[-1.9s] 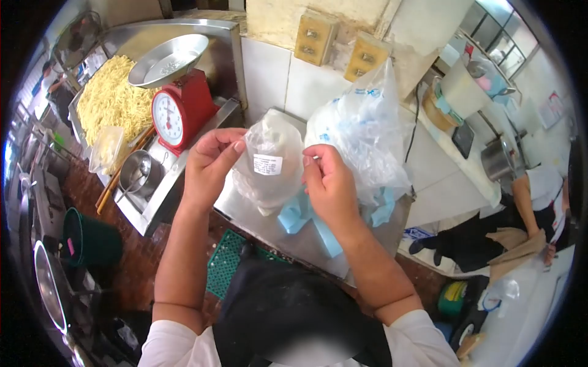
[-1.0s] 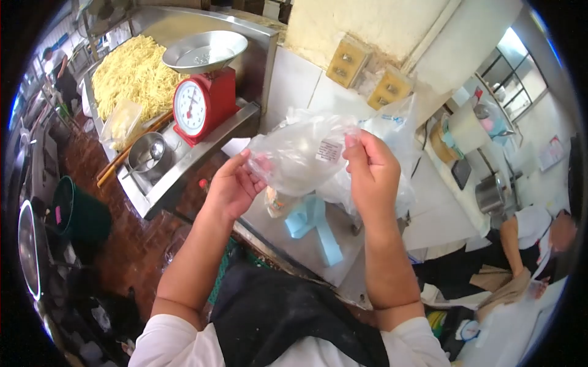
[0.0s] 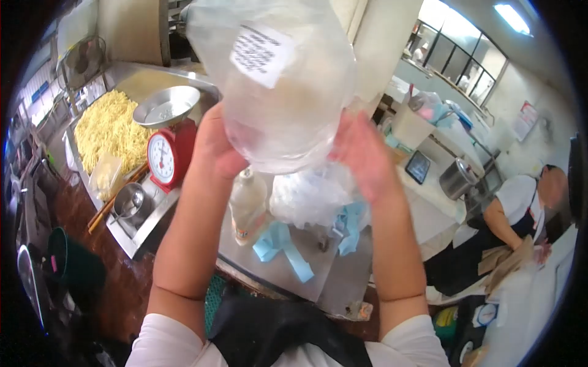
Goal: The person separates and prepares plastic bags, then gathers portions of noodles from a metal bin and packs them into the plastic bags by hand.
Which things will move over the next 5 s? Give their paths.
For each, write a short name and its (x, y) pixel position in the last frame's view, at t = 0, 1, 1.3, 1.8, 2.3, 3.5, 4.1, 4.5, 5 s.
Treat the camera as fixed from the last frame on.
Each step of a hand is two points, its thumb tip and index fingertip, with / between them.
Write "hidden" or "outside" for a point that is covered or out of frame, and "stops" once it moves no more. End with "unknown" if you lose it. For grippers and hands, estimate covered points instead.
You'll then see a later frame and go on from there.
clear plastic bag with label: (276, 83) (332, 129) (327, 165) (330, 139) (327, 165) (316, 169) (319, 172) stops
left hand: (235, 95)/(256, 83) (296, 126)/(291, 120) (295, 159)/(286, 152) (307, 164)/(288, 141) (299, 181)/(282, 151) (314, 192)/(293, 151) (328, 172)/(309, 153) (327, 183)/(305, 151) (304, 309)/(309, 321)
right hand: (365, 109)/(339, 108) (347, 136)/(341, 138) (330, 164)/(329, 161) (365, 140)/(366, 130) (322, 191)/(326, 184) (308, 185)/(327, 154) (323, 193)/(340, 165) (338, 233)/(341, 226) (319, 256)/(319, 250)

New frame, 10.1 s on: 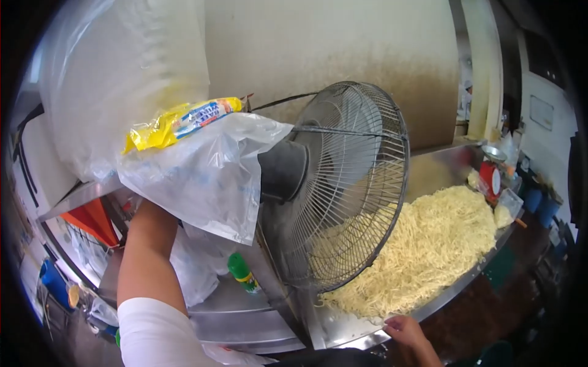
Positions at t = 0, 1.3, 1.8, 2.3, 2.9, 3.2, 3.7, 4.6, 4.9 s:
clear plastic bag: hidden hidden hidden (109, 242) (526, 242) (533, 226) (546, 216) (535, 163) (510, 125)
left hand: (181, 146)/(178, 139) (172, 146)/(168, 138) (151, 148)/(145, 140) (72, 271)/(61, 262) (528, 228)/(526, 235) (536, 198)/(537, 204) (547, 201)/(547, 208) (527, 154)/(527, 154) (510, 129)/(510, 129)
right hand: (384, 327)/(387, 322) (378, 332)/(383, 325) (379, 334)/(381, 327) (440, 331)/(437, 326) (525, 252)/(513, 254) (536, 228)/(531, 228) (552, 206)/(549, 208) (536, 149)/(533, 149) (515, 131)/(514, 129)

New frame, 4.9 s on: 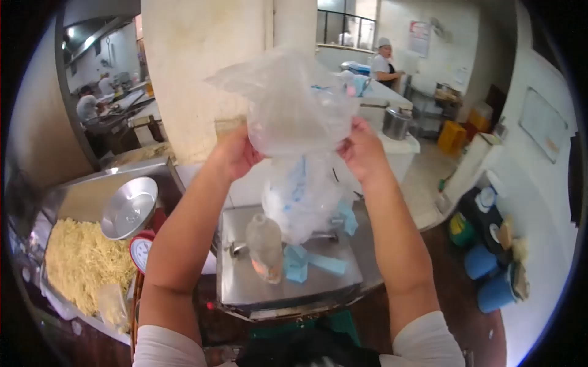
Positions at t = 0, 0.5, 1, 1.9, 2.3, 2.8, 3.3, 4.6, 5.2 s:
clear plastic bag: (294, 106) (294, 186) (308, 184) (294, 191) (298, 194) (301, 189) stops
light blue label backing strip: (311, 262) (311, 262) (311, 262) (311, 262) (311, 262) (311, 258) (312, 254) (325, 272) (308, 271)
left hand: (255, 125)/(264, 125) (273, 194)/(275, 193) (304, 185)/(301, 161) (300, 188)/(294, 161) (299, 197)/(294, 172) (219, 255)/(249, 232) (331, 277)/(326, 267) (347, 301)/(359, 292) (306, 258)/(315, 247)
right hand: (338, 131)/(337, 120) (313, 192)/(311, 182) (327, 182)/(326, 173) (291, 200)/(297, 170) (304, 198)/(311, 174) (343, 268)/(345, 259) (332, 252)/(334, 266) (337, 261)/(325, 277) (325, 280)/(322, 278)

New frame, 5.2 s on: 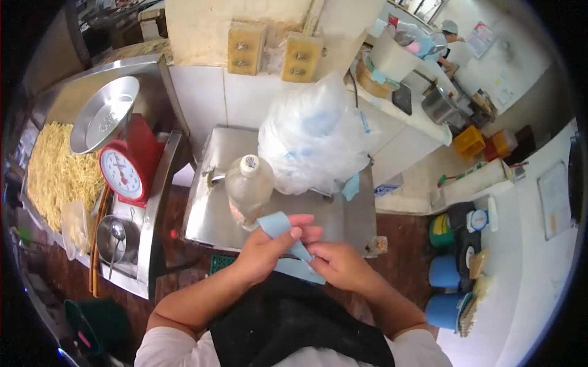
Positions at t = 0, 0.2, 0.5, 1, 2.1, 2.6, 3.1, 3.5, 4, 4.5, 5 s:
light blue label backing strip: (294, 246) (300, 240) (308, 239) (369, 221) (440, 239) (318, 231) (313, 220) (314, 219) (309, 220) (314, 216) (309, 211)
small white printed label: hidden hidden hidden hidden hidden (318, 269) (320, 249) (319, 250) (323, 243) (331, 222) (339, 216)
left hand: (299, 231)/(311, 216) (302, 227)/(313, 212) (311, 218)/(322, 203) (343, 236)/(359, 193) (322, 275)/(329, 290) (318, 212)/(341, 219) (314, 203)/(337, 203) (315, 203)/(337, 202) (320, 214)/(330, 202) (313, 201)/(317, 207) (310, 200)/(313, 206)
right hand: (310, 260)/(306, 255) (319, 257)/(316, 256) (322, 258)/(324, 262) (384, 191)/(370, 181) (471, 146)/(468, 139) (369, 216)/(372, 210) (327, 251)/(328, 233) (329, 250)/(331, 237) (327, 245)/(330, 236) (338, 225)/(341, 222) (345, 223)/(348, 217)

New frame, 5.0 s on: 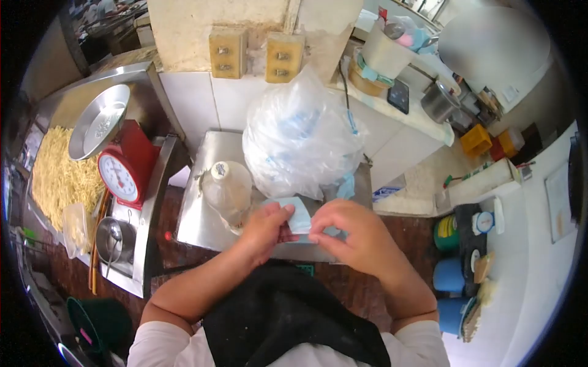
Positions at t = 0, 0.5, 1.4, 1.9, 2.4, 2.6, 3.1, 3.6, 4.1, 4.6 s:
light blue label backing strip: (292, 217) (303, 237) (319, 227) (329, 228) (336, 221) (332, 220) (329, 223) (330, 227) (277, 249) (279, 250)
small white printed label: (306, 227) (294, 128) (297, 110) (308, 100) (309, 105) (306, 111) stops
left hand: (291, 205)/(296, 212) (294, 159)/(274, 123) (301, 153)/(274, 107) (309, 151)/(275, 116) (305, 160)/(278, 117) (305, 155)/(284, 114) (302, 169)/(280, 129) (305, 189)/(291, 150) (248, 270)/(255, 263) (283, 289)/(276, 278)
right hand: (318, 233)/(321, 227) (315, 127)/(321, 124) (304, 117)/(310, 110) (309, 110)/(317, 95) (307, 109)/(312, 88) (305, 114)/(307, 103) (310, 118)/(310, 108) (337, 117)/(339, 97) (313, 250)/(309, 245) (281, 273)/(275, 266)

